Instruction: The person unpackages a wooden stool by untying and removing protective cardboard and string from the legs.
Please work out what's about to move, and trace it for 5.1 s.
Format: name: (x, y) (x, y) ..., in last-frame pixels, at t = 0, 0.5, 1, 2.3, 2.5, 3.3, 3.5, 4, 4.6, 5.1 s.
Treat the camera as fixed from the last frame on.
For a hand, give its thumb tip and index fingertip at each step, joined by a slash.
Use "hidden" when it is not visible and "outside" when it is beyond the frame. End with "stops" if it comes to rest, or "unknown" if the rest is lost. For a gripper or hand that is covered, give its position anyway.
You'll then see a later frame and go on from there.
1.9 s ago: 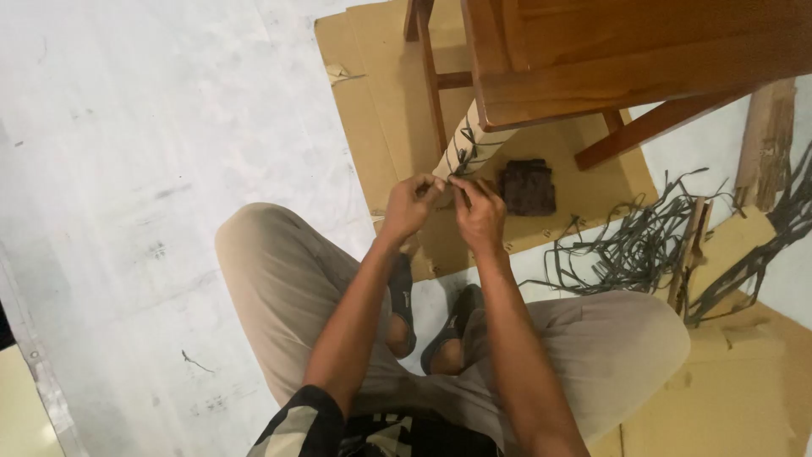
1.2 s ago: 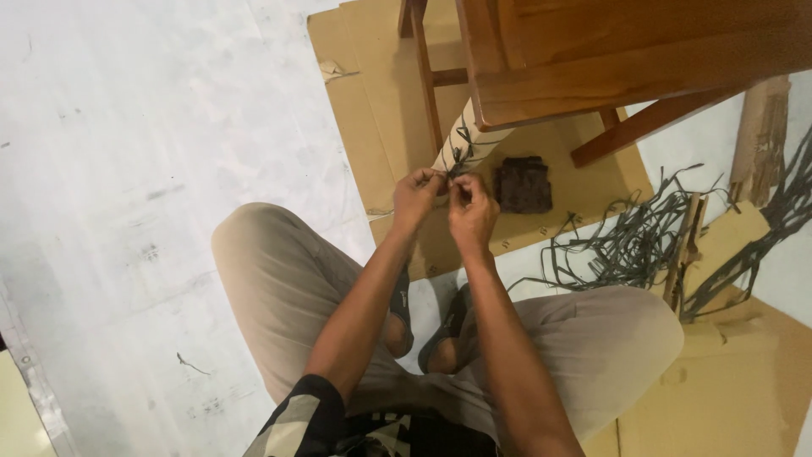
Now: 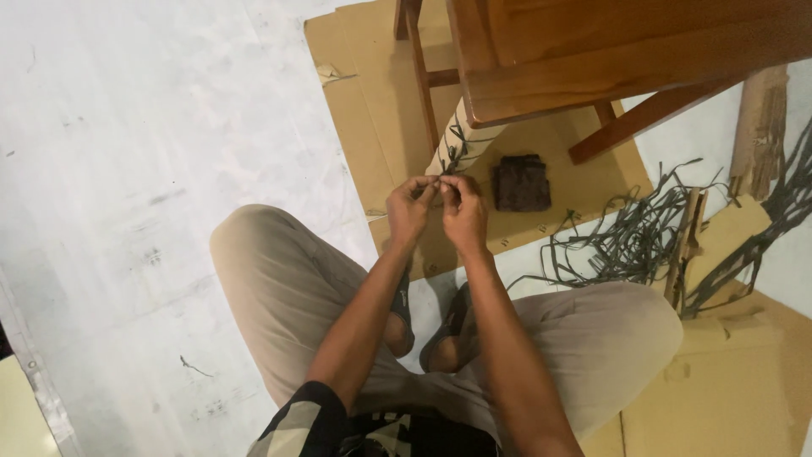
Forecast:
black string: (439, 179) (441, 178) (438, 172) (455, 188) stops
black string: hidden hidden hidden hidden hidden (555, 266) (541, 257) (468, 253) (448, 240) (456, 236)
left hand: (434, 187)/(436, 180) (430, 171)/(434, 167) (426, 165)/(430, 159) (435, 189)/(427, 186) (442, 202)/(435, 199) (469, 264)/(467, 264) (471, 260)/(469, 260) (467, 241)/(457, 239) (423, 218)/(421, 221) (418, 214)/(417, 215)
right hand: (442, 189)/(441, 182) (447, 192)/(449, 189) (442, 197)/(441, 193) (468, 227)/(467, 225) (483, 235)/(483, 233) (542, 279)/(546, 274) (530, 265)/(532, 255) (474, 264)/(475, 262) (469, 261)/(471, 263) (483, 254)/(486, 257)

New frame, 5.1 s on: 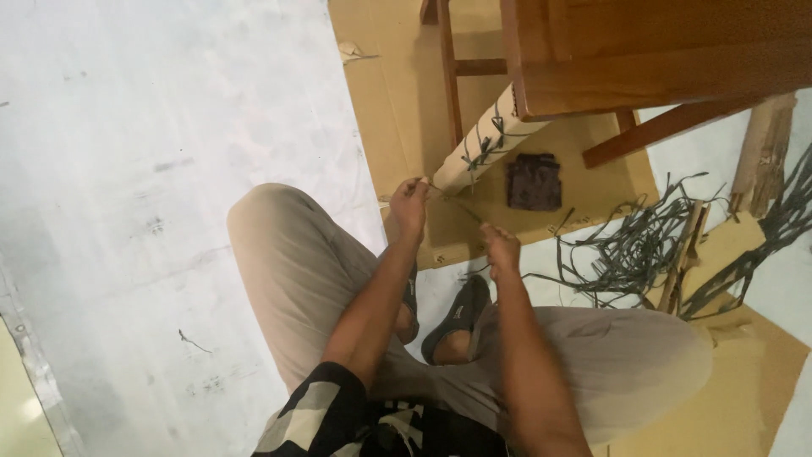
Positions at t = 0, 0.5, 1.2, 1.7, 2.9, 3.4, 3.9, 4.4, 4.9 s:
black string: (461, 206) (487, 146) (468, 110) (457, 134) (456, 183) stops
left hand: (426, 179)/(424, 181) (443, 138)/(450, 117) (455, 125)/(457, 110) (458, 135)/(469, 120) (444, 189)/(448, 184) (450, 192)/(448, 192) (444, 200)/(446, 197) (446, 200)/(449, 198) (449, 192)/(450, 185)
right hand: (486, 226)/(487, 230) (512, 136)/(515, 143) (481, 148)/(493, 133) (482, 145)/(481, 138) (462, 197)/(465, 194) (449, 209)/(444, 205) (452, 191)/(458, 187) stops

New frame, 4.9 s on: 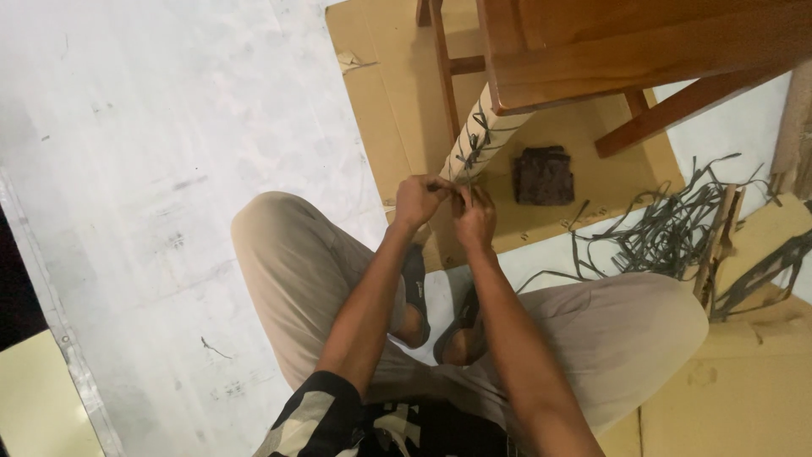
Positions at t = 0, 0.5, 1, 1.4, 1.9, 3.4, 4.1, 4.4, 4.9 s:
left hand: (448, 194)/(449, 187) (441, 178)/(446, 183) (443, 196)/(452, 185) (438, 194)/(442, 191) (432, 180)/(430, 178) (450, 202)/(451, 200) (445, 201)/(451, 193) (439, 171)/(443, 176) (450, 179)/(454, 186)
right hand: (452, 192)/(456, 187) (452, 191)/(454, 191) (454, 195)/(455, 189) (455, 204)/(457, 191) (474, 188)/(477, 190) (454, 189)/(456, 188) stops

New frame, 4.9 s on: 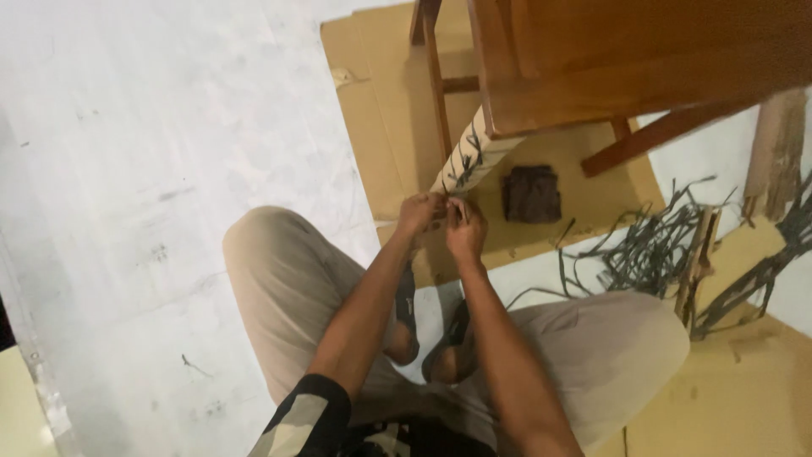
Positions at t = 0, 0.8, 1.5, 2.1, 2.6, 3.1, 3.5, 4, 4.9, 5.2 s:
black string: hidden hidden hidden hidden hidden hidden hidden hidden (552, 238) (537, 227)
left hand: (439, 195)/(444, 202) (439, 196)/(439, 201) (442, 194)/(441, 200) (437, 210)/(442, 201) (436, 202)/(438, 198) (434, 199)/(436, 197) (439, 215)/(438, 207) (441, 241)/(440, 237) (438, 257)/(438, 254) (448, 252)/(446, 247)
right hand: (448, 205)/(448, 202) (447, 203)/(449, 202) (447, 205)/(446, 199) (446, 209)/(445, 203) (454, 206)/(456, 200) (458, 198)/(468, 196) (466, 202)/(474, 200) (505, 236)/(510, 234) (537, 259)/(547, 244) (497, 244)/(500, 232)

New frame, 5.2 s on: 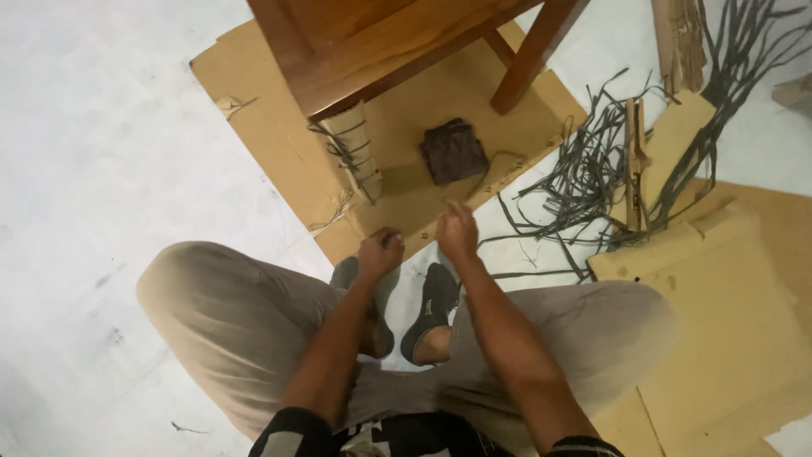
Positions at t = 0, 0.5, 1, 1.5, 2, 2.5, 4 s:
black string: (476, 189) (371, 237) (363, 232) (394, 204) (390, 212) (343, 189) (370, 234)
left hand: (399, 239)/(399, 235) (364, 236)/(369, 242) (335, 227)/(342, 230) (336, 191)/(338, 188) (352, 185)/(359, 177) (327, 187)/(331, 183) (361, 233)/(361, 223)
right hand: (443, 218)/(443, 205) (379, 247)/(379, 242) (379, 239)/(384, 238) (431, 198)/(430, 208) (404, 220)/(394, 175) (397, 218)/(380, 170) (385, 252)/(380, 240)

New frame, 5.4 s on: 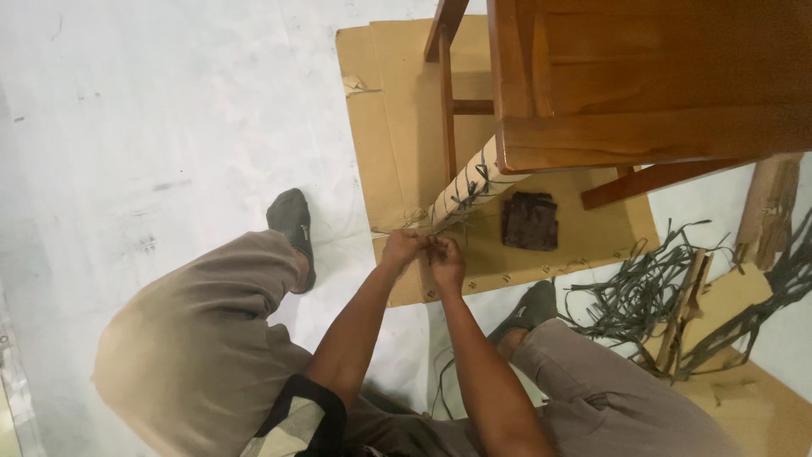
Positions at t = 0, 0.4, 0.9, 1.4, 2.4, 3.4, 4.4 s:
left hand: (430, 241)/(428, 240) (422, 244)/(421, 240) (421, 224)/(424, 230) (427, 228)/(431, 231) (417, 218)/(414, 220) (411, 231)/(418, 232) (427, 224)/(427, 223)
right hand: (430, 247)/(435, 241) (435, 248)/(429, 233) (434, 239)/(430, 237) (436, 237)/(441, 235) (452, 235)/(452, 236) (439, 235)/(439, 228) (432, 232)/(433, 231)

